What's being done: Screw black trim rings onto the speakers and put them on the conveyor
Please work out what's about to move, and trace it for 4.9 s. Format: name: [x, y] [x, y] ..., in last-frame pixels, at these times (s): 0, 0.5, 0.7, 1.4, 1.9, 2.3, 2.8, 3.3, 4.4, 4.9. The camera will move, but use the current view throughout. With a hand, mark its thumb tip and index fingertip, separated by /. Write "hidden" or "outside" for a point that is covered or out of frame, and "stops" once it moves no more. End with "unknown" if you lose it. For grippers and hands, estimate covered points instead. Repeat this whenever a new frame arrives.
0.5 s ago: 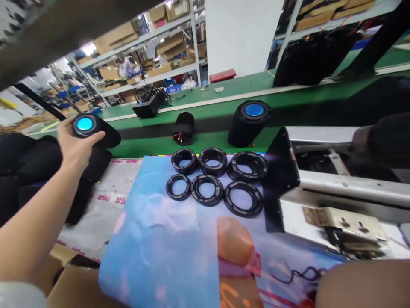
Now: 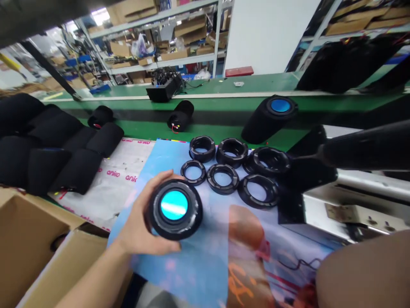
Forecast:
black corded electric screwdriver: hidden [333, 84] [257, 169] [252, 185] [242, 236] [249, 216] [252, 232] [246, 235] [245, 228] hidden
black cylindrical speaker: [174, 208] [178, 223] [159, 221] [156, 225] [153, 233] [169, 230] [182, 230] [182, 225] [177, 236] [191, 232]
black plastic trim ring: [259, 190] [259, 190] [259, 190] [239, 193] [204, 204] [202, 209] [205, 217] [202, 215] [204, 220] [192, 228]
left hand: [186, 253]/[170, 172] [198, 274]/[183, 185] [185, 259]/[164, 188] [193, 259]/[178, 184] [213, 272]/[183, 163] [206, 276]/[192, 185] [205, 297]/[202, 179] [205, 289]/[196, 173] [209, 289]/[195, 177] [208, 281]/[196, 195]

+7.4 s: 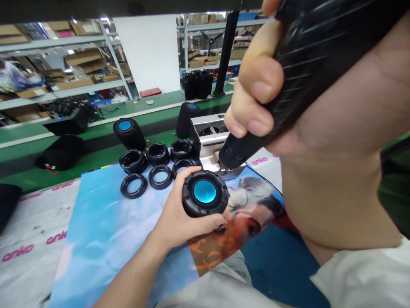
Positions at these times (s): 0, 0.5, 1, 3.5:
black corded electric screwdriver: hidden [261, 85] [291, 86] hidden

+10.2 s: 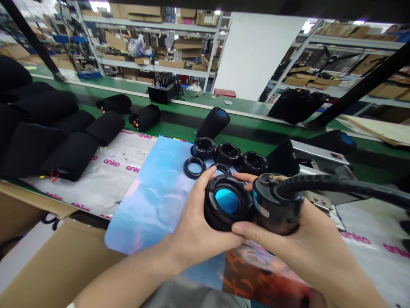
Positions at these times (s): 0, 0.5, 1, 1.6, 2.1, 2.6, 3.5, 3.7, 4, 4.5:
black corded electric screwdriver: [277, 204] [310, 206] [309, 210] [278, 210] [269, 206] [272, 215] [277, 199] [276, 206] [267, 226] [279, 201]
black plastic trim ring: [230, 200] [245, 193] [239, 200] [230, 202] [228, 203] [227, 202] [227, 202] [229, 204] [228, 201] [230, 199]
left hand: [244, 235]/[212, 169] [251, 246]/[237, 179] [246, 241]/[236, 175] [248, 245]/[219, 163] [247, 240]/[223, 166] [251, 244]/[229, 171] [250, 248]/[230, 174] [253, 259]/[221, 168] [250, 246]/[216, 168] [250, 236]/[218, 165]
right hand: [230, 214]/[241, 181] [245, 208]/[253, 178] [245, 218]/[255, 190] [234, 222]/[233, 188] [234, 223]/[227, 184] [228, 221]/[234, 182] [236, 221]/[234, 184] [234, 223]/[233, 185] [233, 227]/[237, 196] [234, 213]/[240, 184]

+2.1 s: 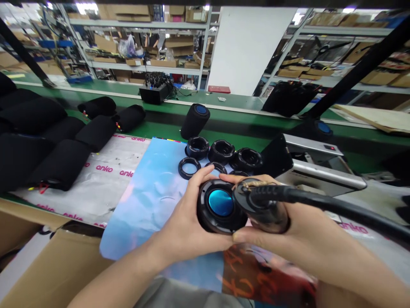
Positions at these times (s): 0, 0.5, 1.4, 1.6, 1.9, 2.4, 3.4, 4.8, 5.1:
black corded electric screwdriver: [263, 205] [265, 215] [271, 197] [269, 206] [261, 227] [273, 200] [284, 194] [270, 204] [268, 204]
black plastic trim ring: [222, 204] [221, 203] [221, 203] [222, 205] [222, 202] [223, 200] [226, 197] [224, 201] [223, 201]
left hand: [242, 242]/[214, 166] [245, 246]/[220, 172] [245, 251]/[222, 174] [247, 262]/[213, 169] [246, 248]/[207, 169] [245, 237]/[210, 166] [243, 238]/[206, 164] [250, 237]/[212, 166] [253, 239]/[211, 166]
right hand: [228, 225]/[220, 185] [222, 224]/[226, 182] [229, 224]/[228, 184] [227, 226]/[226, 185] [228, 229]/[230, 196] [227, 215]/[233, 183] [230, 218]/[234, 179] [229, 226]/[231, 184] [226, 231]/[236, 180]

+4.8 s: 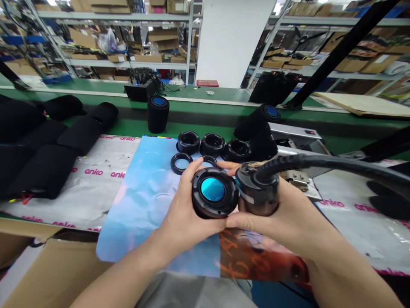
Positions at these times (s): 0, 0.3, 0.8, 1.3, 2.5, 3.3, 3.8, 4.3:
black corded electric screwdriver: [258, 190] [255, 190] [265, 194] [278, 192] [258, 196] [253, 184] hidden hidden
left hand: [241, 223]/[202, 159] [243, 224]/[200, 159] [240, 233]/[207, 164] [240, 229]/[192, 159] [241, 229]/[195, 157] [240, 231]/[199, 158] [244, 248]/[217, 171] [231, 222]/[212, 171]
right hand: [221, 214]/[221, 175] [218, 219]/[226, 170] [220, 212]/[227, 179] [220, 207]/[230, 169] [220, 217]/[217, 170] [217, 212]/[219, 177] unknown

